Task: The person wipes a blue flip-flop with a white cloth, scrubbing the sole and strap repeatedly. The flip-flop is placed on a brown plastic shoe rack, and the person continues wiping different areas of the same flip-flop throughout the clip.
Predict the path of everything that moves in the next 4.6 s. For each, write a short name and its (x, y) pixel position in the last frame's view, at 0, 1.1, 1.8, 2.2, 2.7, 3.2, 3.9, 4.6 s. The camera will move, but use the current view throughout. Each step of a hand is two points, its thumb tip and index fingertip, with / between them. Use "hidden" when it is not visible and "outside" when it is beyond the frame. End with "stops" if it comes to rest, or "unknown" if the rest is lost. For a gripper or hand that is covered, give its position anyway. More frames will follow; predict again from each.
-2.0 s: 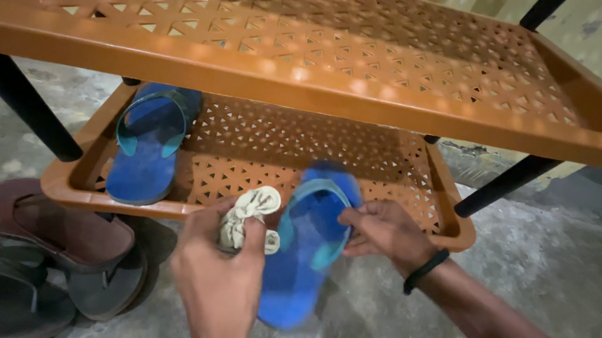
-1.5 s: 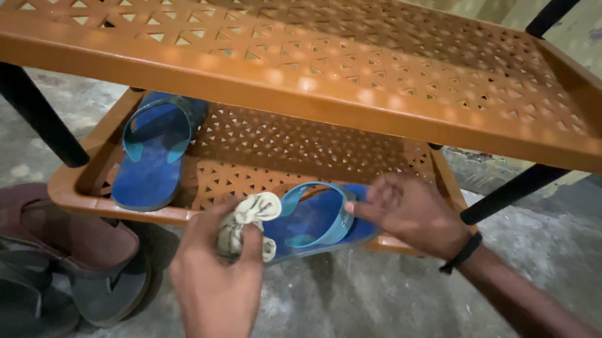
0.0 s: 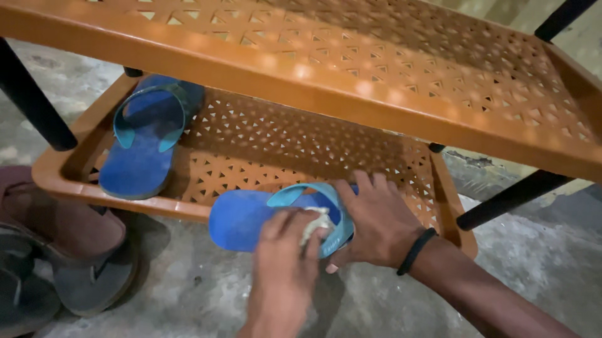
crumpled white cloth: (316, 225) (309, 229) (306, 203) (270, 213) (308, 225) (256, 223) (238, 243) (252, 244)
left hand: (319, 232)/(318, 214) (292, 251)/(309, 221) (289, 222)/(303, 193) (260, 231)/(265, 206) (307, 235)/(315, 222) (242, 244)/(257, 212) (222, 257)/(240, 234) (250, 252)/(247, 235)
right hand: (333, 271)/(330, 183) (330, 274)/(330, 191) (319, 273)/(332, 183) (321, 273)/(334, 193) (322, 274)/(335, 197) (323, 274)/(335, 194) (327, 273)/(329, 194) (327, 276)/(326, 191)

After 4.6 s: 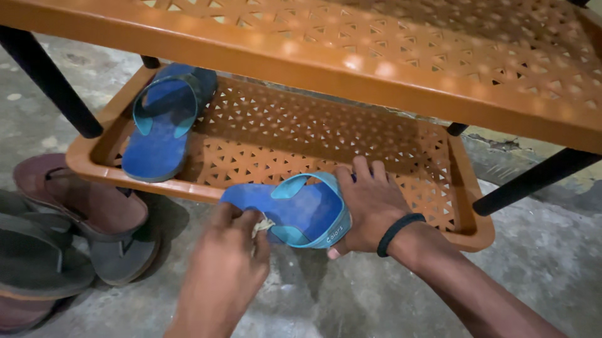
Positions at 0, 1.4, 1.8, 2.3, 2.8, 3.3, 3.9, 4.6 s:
blue flip-flop with light blue strap: (302, 212) (306, 209) (302, 205) (300, 204) (301, 203) (303, 204) (302, 197) (303, 196)
crumpled white cloth: (262, 225) (271, 233) (253, 206) (294, 213) (293, 225) (246, 203) (260, 212) (326, 226)
left hand: (259, 233)/(257, 216) (258, 247)/(273, 220) (252, 214)/(250, 193) (292, 224)/(295, 201) (298, 228)/(288, 214) (249, 223)/(236, 198) (260, 222)/(255, 198) (327, 239)/(324, 216)
right hand: (336, 258)/(336, 176) (331, 256)/(338, 176) (328, 257)/(339, 179) (329, 260)/(339, 176) (331, 260)/(338, 180) (329, 260)/(339, 179) (326, 258)/(344, 183) (339, 253)/(354, 182)

